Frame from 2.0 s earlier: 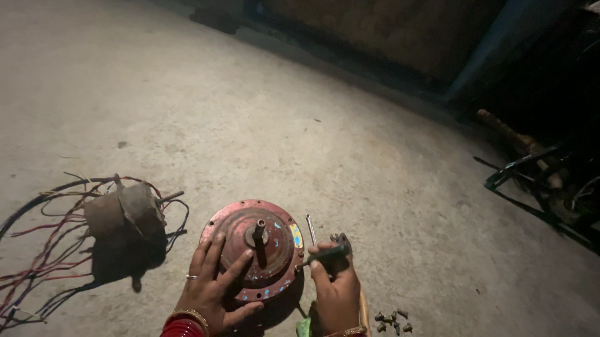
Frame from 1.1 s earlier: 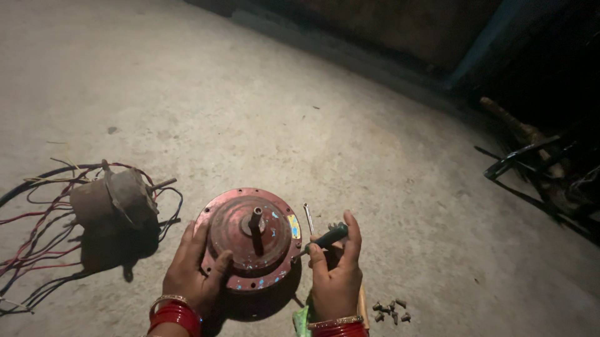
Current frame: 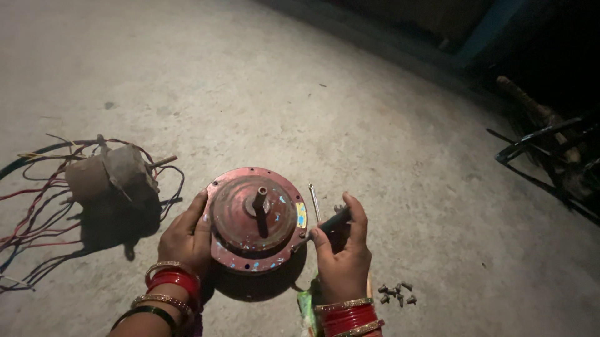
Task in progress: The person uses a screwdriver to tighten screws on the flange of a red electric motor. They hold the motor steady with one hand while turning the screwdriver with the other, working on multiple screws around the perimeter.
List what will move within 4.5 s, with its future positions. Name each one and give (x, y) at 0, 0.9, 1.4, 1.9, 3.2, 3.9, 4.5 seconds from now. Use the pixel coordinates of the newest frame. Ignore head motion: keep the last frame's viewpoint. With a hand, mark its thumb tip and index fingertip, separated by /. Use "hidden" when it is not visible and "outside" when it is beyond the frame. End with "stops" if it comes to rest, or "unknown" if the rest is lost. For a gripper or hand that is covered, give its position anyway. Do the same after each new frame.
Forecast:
dark green-handled screwdriver: (328, 225) (326, 225) (323, 226) (329, 232) (325, 228) (325, 230) (317, 234)
right hand: (316, 232)/(348, 197) (314, 230)/(345, 195) (312, 231)/(333, 203) (308, 234)/(324, 214) (302, 238)/(323, 221) (308, 236)/(332, 196) (306, 242)/(320, 234)

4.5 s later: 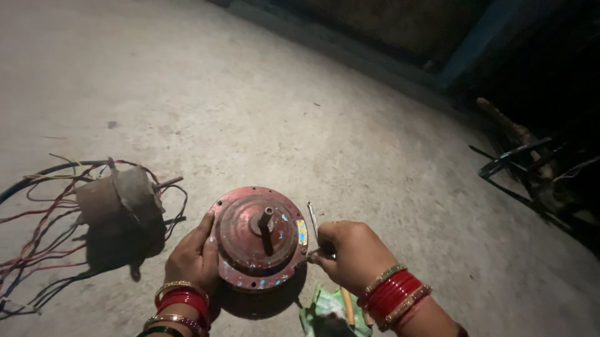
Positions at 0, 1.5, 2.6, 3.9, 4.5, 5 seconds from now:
dark green-handled screwdriver: (324, 251) (320, 264) (317, 257) (311, 254) (313, 266) (320, 266)
right hand: (314, 259)/(327, 251) (326, 265)/(329, 263) (312, 261)/(311, 248) (297, 247)/(312, 252) (324, 276)/(318, 274) (326, 272)/(328, 255)

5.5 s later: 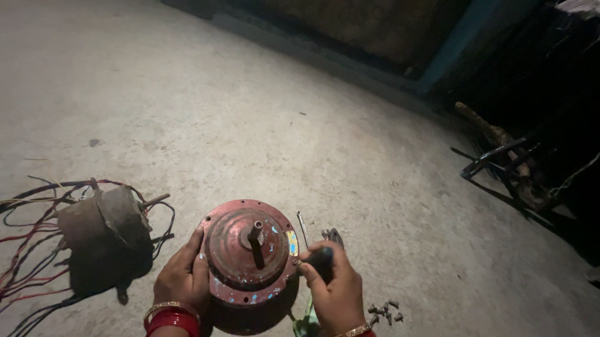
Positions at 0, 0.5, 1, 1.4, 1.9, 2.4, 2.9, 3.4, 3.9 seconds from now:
dark green-handled screwdriver: (315, 261) (323, 267) (320, 262) (320, 263) (325, 267) (323, 275) (320, 267) stops
right hand: (303, 266)/(315, 250) (308, 270)/(323, 252) (305, 265)/(321, 255) (309, 267)/(317, 250) (312, 270)/(327, 248) (306, 271)/(323, 255) (305, 268)/(320, 262) (304, 275)/(311, 262) (299, 278)/(308, 260)

